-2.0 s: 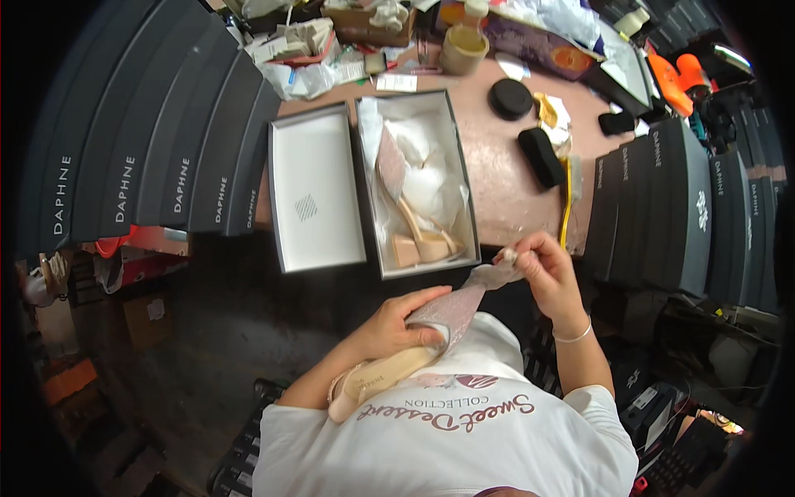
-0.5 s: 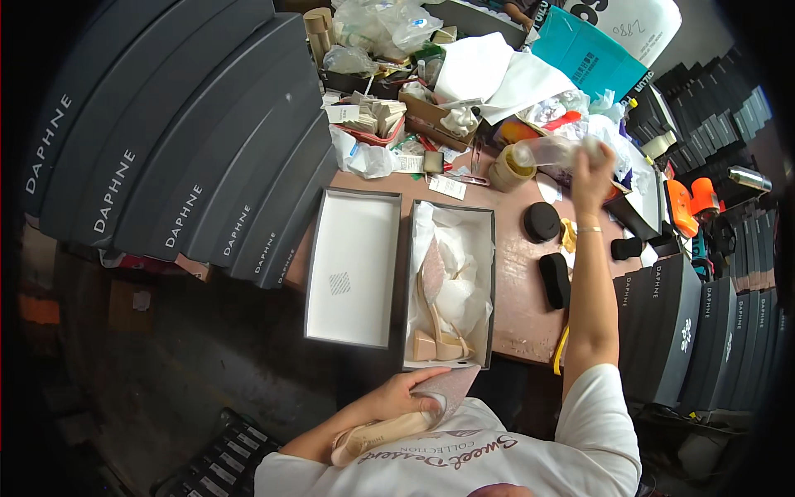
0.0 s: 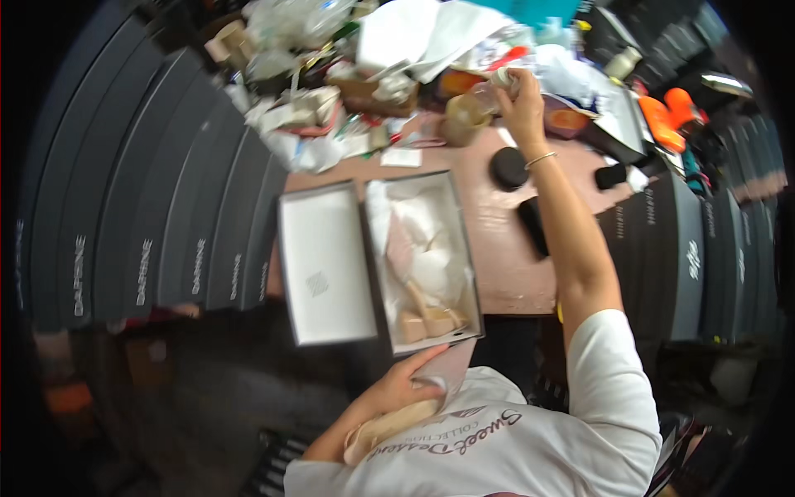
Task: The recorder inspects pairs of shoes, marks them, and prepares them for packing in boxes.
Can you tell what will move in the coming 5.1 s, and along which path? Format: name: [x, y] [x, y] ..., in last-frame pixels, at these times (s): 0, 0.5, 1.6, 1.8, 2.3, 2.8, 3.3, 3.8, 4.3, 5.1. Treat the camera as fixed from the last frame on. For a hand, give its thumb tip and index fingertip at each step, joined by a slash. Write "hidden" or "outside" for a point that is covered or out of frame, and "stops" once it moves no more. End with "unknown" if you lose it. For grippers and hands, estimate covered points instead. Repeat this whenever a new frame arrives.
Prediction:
pink glitter pointed-toe shoe: [410, 405] [430, 409] [401, 425] [397, 421] [394, 436] [391, 437] [400, 434] stops
small whitish wiping cloth: [503, 80] hidden [415, 403] [408, 400] [403, 416] [456, 336] [464, 380] [446, 404] [471, 386] [474, 385]
left hand: [443, 393]/[445, 346] [457, 394]/[445, 342] [357, 453]/[355, 464] [381, 470]/[386, 479] [322, 366]/[342, 360] [400, 403]/[396, 368] [428, 420]/[430, 374] [430, 423]/[433, 376] stops
right hand: [496, 88]/[509, 72] [500, 86]/[493, 75] [396, 389]/[392, 390] [391, 387]/[387, 389] [386, 400]/[375, 406] [474, 330]/[468, 325] [445, 410]/[434, 402] [450, 418]/[443, 410] [445, 421]/[435, 414] [449, 422]/[443, 415]

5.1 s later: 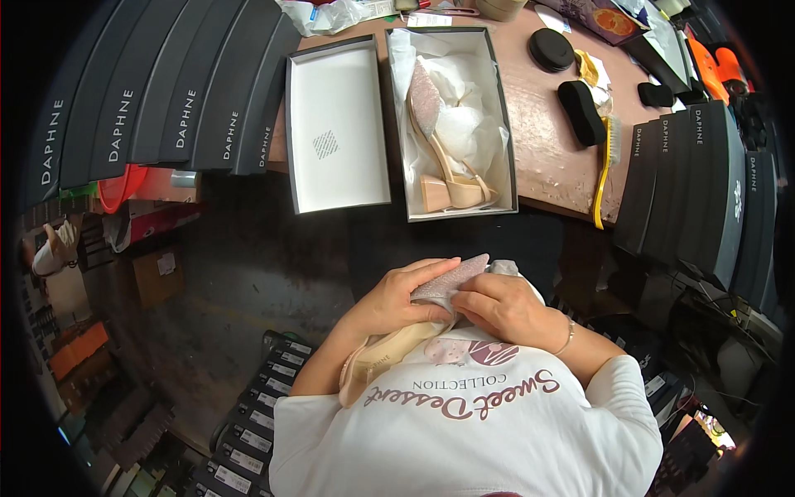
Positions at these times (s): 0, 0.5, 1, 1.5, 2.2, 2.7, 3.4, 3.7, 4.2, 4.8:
pink glitter pointed-toe shoe: [410, 331] [410, 330] [409, 332] [410, 329] [426, 331] [425, 318] [405, 325] [406, 322] [406, 311] [417, 336]
small whitish wiping cloth: [502, 268] [465, 298] [502, 268] [507, 272] hidden hidden hidden hidden hidden [455, 212]
left hand: [445, 318]/[457, 260] [446, 318]/[458, 259] [448, 319]/[459, 259] [448, 317]/[459, 257] [454, 313]/[448, 255] [455, 304]/[445, 245] [441, 306]/[436, 250] [430, 313]/[430, 256] [439, 303]/[448, 246] [449, 318]/[447, 256]
right hand: [467, 314]/[462, 302] [472, 314]/[468, 303] [465, 310]/[458, 299] [475, 315]/[467, 304] [472, 290]/[461, 289] [475, 287]/[463, 285] [460, 284]/[453, 283] [472, 297]/[469, 288] [608, 204]/[607, 201] [474, 254]/[463, 249]

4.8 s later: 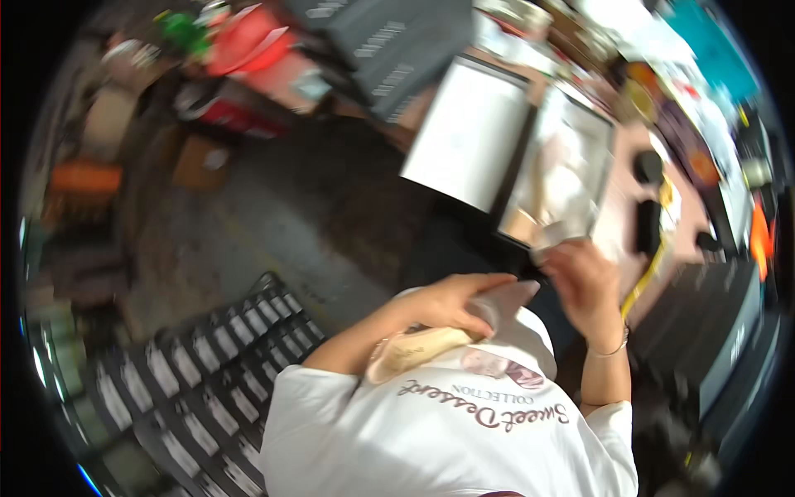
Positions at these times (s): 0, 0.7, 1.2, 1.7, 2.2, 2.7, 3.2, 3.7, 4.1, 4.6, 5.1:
pink glitter pointed-toe shoe: [447, 333] [456, 324] [459, 326] [460, 325] [461, 323] [459, 317] [457, 324] [456, 325] [454, 324] [455, 321] [473, 210]
small whitish wiping cloth: [554, 239] [547, 297] [551, 307] [548, 314] [555, 317] [568, 318] [551, 310] [553, 306] [531, 288] [552, 306] [544, 291]
left hand: [486, 329]/[508, 279] [490, 334]/[524, 286] [492, 336]/[527, 288] [491, 335]/[527, 287] [490, 334]/[527, 285] [491, 330]/[521, 277] [493, 339]/[526, 287] [491, 340]/[525, 288] [491, 341]/[522, 289] [487, 339]/[520, 284] [499, 205]/[499, 124]
right hand: [550, 277]/[547, 268] [512, 333]/[515, 314] [509, 337]/[514, 322] [516, 347]/[520, 334] [529, 344]/[534, 333] [533, 334]/[535, 326] [507, 332]/[512, 318] [510, 332]/[514, 321] [536, 301]/[542, 286] [507, 329]/[513, 312] [543, 306]/[547, 297]

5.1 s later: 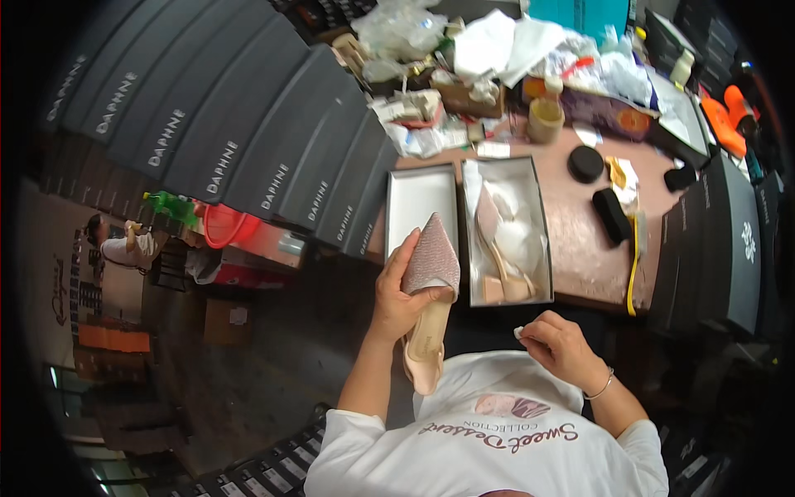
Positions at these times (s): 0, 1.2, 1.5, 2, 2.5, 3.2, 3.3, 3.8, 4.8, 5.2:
pink glitter pointed-toe shoe: [430, 304] [476, 330] [487, 350] [486, 358] [482, 354] [472, 280] [475, 281] [477, 283] [485, 334] [475, 332]
small whitish wiping cloth: [520, 334] [559, 287] [548, 301] [551, 323] [551, 332] [537, 321] [539, 321] [536, 318] [559, 96] [601, 95]
small clear plastic bottle: [551, 92] [551, 92] [551, 92] [551, 92] [551, 92] [551, 92] [551, 92] [551, 92] [552, 95] [569, 101]
left hand: [449, 291]/[418, 233] [496, 324]/[502, 271] [512, 347]/[522, 294] [519, 352]/[522, 301] [512, 350]/[508, 292] [464, 251]/[428, 223] [467, 253]/[429, 226] [479, 265]/[440, 218] [513, 326]/[517, 284] [488, 312]/[502, 278]
right hand: [527, 346]/[525, 338] [570, 266]/[563, 264] [540, 290]/[537, 282] [541, 320]/[542, 315] [550, 312]/[555, 317] [535, 306]/[538, 291] [536, 308]/[538, 295] [541, 297]/[540, 289] [558, 94]/[561, 79] [597, 94]/[610, 87]

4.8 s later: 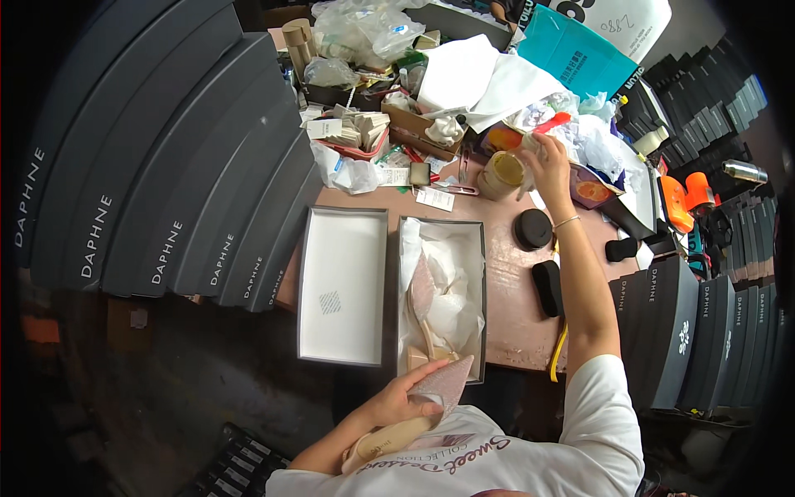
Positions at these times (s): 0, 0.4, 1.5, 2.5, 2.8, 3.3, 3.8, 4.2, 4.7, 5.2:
small whitish wiping cloth: [528, 154] [573, 164] [447, 393] [401, 421] [402, 422] [418, 422] [408, 422] [423, 419] [426, 414] [410, 423]
small clear plastic bottle: [523, 154] [538, 164] [530, 165] stops
left hand: [443, 411]/[446, 362] [421, 405]/[431, 357] [366, 392]/[392, 352] [379, 410]/[404, 368] [383, 413]/[404, 367] [383, 412]/[401, 363] [381, 413]/[400, 365] [381, 413]/[404, 369] [382, 413]/[404, 368] [389, 413]/[411, 371]
right hand: [527, 152]/[536, 137] [569, 162]/[585, 158] [454, 384]/[454, 377] [420, 426]/[416, 420] [420, 428]/[417, 421] [426, 426]/[423, 421] [425, 429]/[421, 424] [427, 431]/[424, 425] [434, 417]/[425, 412] [426, 424]/[417, 421]

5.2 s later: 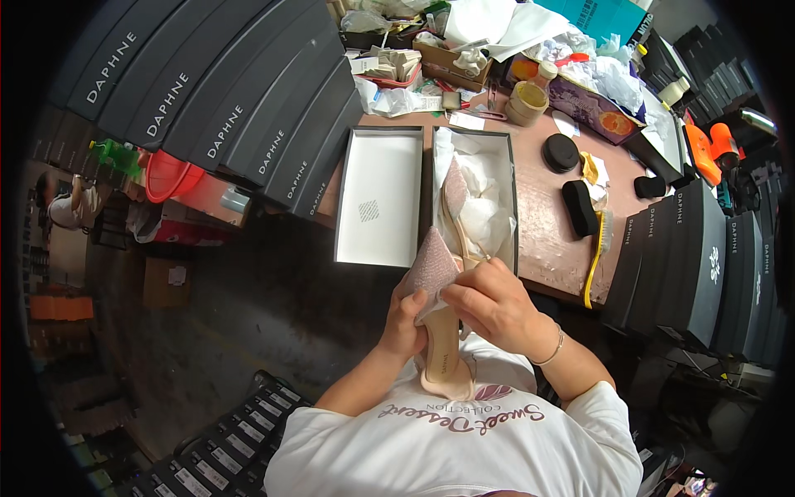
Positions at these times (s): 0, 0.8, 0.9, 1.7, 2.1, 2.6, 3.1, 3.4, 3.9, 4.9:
small whitish wiping cloth: [440, 301] [476, 299] [478, 300] [456, 299] [454, 297] [466, 301] [438, 289] [442, 289] [461, 303] [567, 193]
right hand: [457, 307]/[448, 295] [482, 286]/[479, 275] [483, 287]/[481, 276] [460, 298]/[452, 282] [458, 300]/[455, 286] [471, 285]/[472, 277] [452, 305]/[447, 293] [455, 308]/[448, 296] [462, 304]/[455, 291] [564, 177]/[565, 169]

